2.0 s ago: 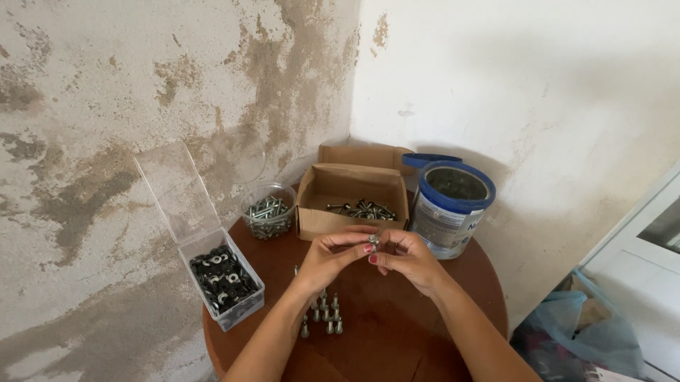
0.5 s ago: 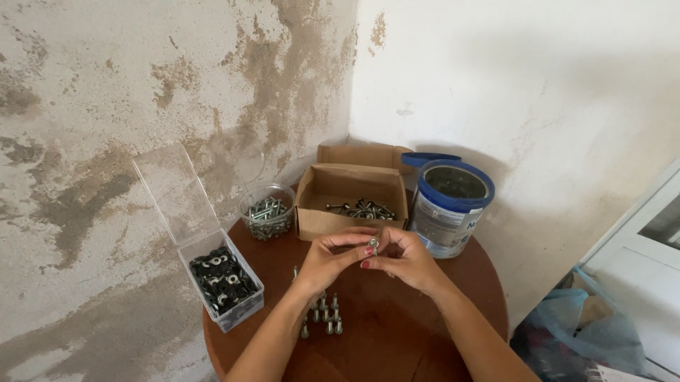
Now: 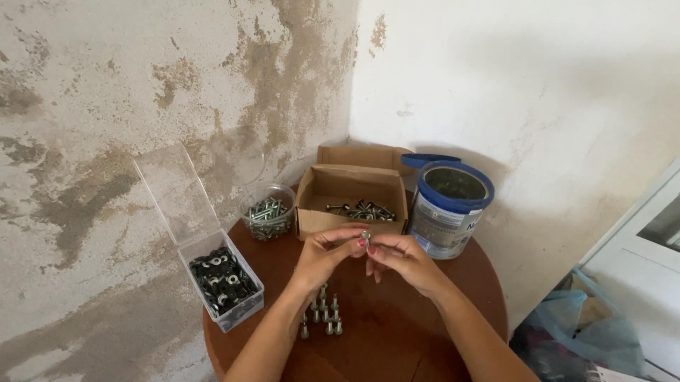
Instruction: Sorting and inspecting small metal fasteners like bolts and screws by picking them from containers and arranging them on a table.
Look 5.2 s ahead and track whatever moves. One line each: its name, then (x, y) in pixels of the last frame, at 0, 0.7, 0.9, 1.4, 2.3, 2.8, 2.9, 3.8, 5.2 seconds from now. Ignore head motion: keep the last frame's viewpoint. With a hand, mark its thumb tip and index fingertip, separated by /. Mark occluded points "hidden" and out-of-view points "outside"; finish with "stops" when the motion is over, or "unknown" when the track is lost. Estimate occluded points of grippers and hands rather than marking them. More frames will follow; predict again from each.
silver screw with washer: (367, 238) (364, 235) (385, 221) (392, 211) hidden hidden hidden hidden hidden
left hand: (368, 241)/(365, 230) (367, 237)/(362, 227) (366, 240)/(359, 226) (356, 262)/(355, 253) (339, 291)/(348, 288) (340, 291)/(346, 288) (344, 284)/(350, 279) (349, 230)/(346, 222) (223, 271)/(228, 273)
right hand: (365, 249)/(356, 247) (364, 248)/(366, 252) (386, 225)/(380, 232) (399, 215)/(392, 220) (377, 236)/(371, 225) (376, 238)/(369, 227) (375, 238)/(368, 227) (376, 241)/(370, 235) (368, 244)/(368, 236)

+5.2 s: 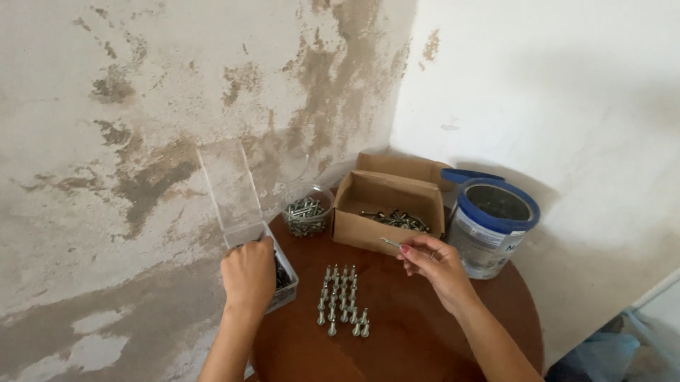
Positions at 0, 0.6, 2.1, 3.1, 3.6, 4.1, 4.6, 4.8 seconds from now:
silver screw: (392, 243) (394, 243) (404, 236) (409, 244) stops
small black washer: hidden hidden (390, 230) (397, 242) stops
left hand: (261, 259)/(265, 262) (275, 265)/(282, 267) (389, 233)/(389, 228) (402, 249)/(403, 234) stops
right hand: (403, 250)/(403, 243) (405, 250)/(405, 242) (411, 245)/(417, 237) (421, 238)/(412, 247) (412, 247)/(414, 231) (419, 240)/(409, 246) (412, 246)/(414, 235) (414, 247)/(413, 237)

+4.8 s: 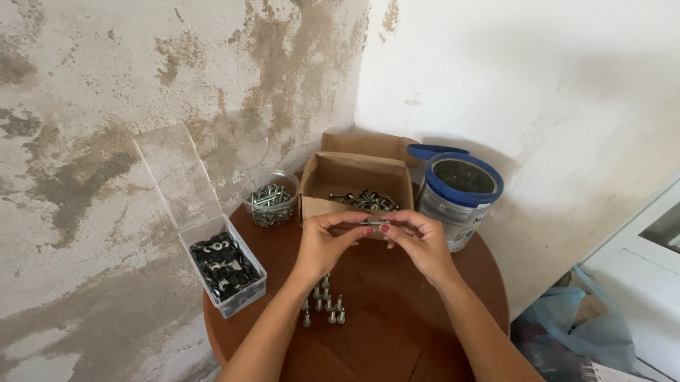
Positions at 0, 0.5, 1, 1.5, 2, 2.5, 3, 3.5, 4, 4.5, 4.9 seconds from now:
right hand: (383, 227)/(382, 217) (388, 222)/(380, 226) (381, 229)/(382, 213) (385, 224)/(379, 225) (384, 225)/(378, 217) (384, 226)/(379, 223) (388, 218)/(382, 236) (380, 231)/(381, 217) (386, 221)/(379, 231) (376, 231)/(378, 214) (384, 225)/(378, 224)

